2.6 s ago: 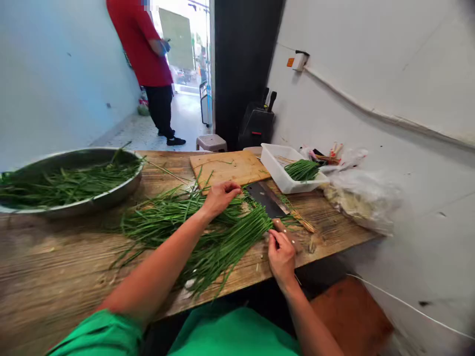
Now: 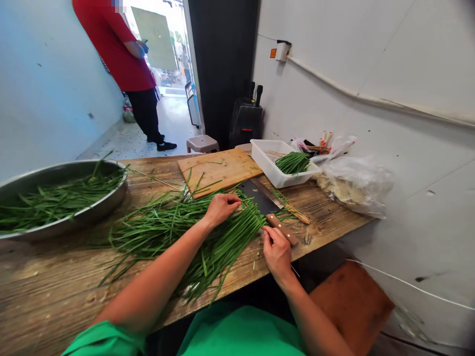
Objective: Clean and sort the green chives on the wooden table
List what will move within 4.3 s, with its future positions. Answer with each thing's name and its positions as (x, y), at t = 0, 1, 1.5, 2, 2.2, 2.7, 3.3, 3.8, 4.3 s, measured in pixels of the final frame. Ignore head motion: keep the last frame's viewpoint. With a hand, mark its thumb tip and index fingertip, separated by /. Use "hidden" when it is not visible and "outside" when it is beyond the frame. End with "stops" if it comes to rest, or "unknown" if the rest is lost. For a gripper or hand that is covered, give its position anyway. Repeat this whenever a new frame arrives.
left hand: (239, 203)/(242, 203) (241, 202)/(243, 204) (240, 202)/(241, 205) (243, 212)/(248, 209) (227, 197)/(232, 195) (223, 211)/(224, 210) (234, 202)/(236, 204) (241, 203)/(244, 203) (242, 203)/(243, 204)

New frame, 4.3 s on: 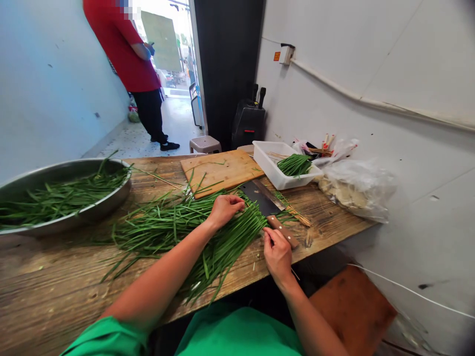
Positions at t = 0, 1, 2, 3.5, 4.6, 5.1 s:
left hand: (244, 204)/(245, 205) (230, 210)/(227, 208) (241, 204)/(244, 205) (225, 205)/(225, 208) (242, 206)/(245, 205) (227, 200)/(230, 199)

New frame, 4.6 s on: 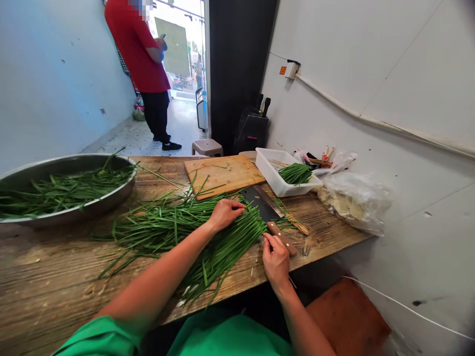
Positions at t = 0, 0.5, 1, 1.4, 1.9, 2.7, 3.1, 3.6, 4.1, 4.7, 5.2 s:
left hand: (243, 210)/(246, 209) (229, 203)/(231, 202) (224, 207)/(223, 210) (228, 202)/(226, 206) (244, 208)/(246, 210) (243, 208)/(245, 209) (243, 208)/(246, 209) (243, 208)/(246, 209) (232, 206)/(239, 206) (224, 207)/(221, 208) (228, 207)/(225, 210)

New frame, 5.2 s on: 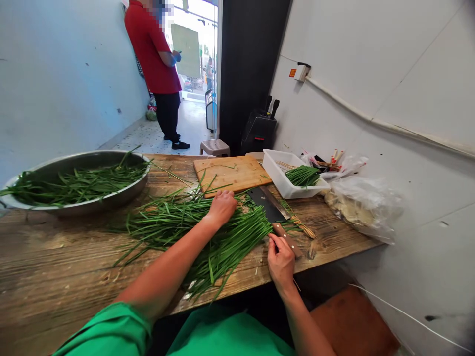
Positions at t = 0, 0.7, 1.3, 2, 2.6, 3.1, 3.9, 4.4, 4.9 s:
left hand: (235, 206)/(232, 208) (247, 205)/(246, 210) (249, 208)/(252, 208) (249, 207)/(252, 209) (231, 206)/(230, 206) (236, 209)/(235, 208) (247, 207)/(250, 207) (250, 208)/(253, 207) (244, 209)/(250, 209)

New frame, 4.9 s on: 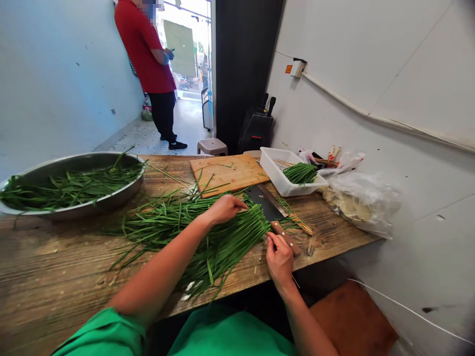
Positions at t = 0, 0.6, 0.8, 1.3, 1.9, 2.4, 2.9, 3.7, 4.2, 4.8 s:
left hand: (241, 208)/(248, 208) (235, 204)/(234, 205) (241, 205)/(241, 209) (246, 208)/(249, 208) (248, 201)/(248, 209) (247, 204)/(247, 208) (245, 207)/(249, 206) (246, 208)/(250, 207) (249, 208)/(249, 211) (252, 211)/(251, 213)

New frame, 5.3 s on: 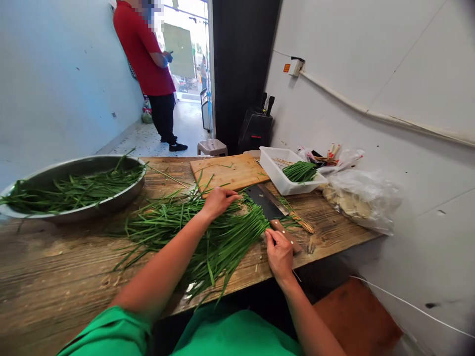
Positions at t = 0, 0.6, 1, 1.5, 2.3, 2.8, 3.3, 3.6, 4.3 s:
left hand: (241, 199)/(240, 200) (237, 204)/(238, 205) (247, 206)/(247, 206) (248, 207)/(248, 207) (235, 209)/(233, 209) (235, 205)/(234, 209) (237, 203)/(241, 199) (235, 201)/(237, 199) (241, 194)/(242, 194)

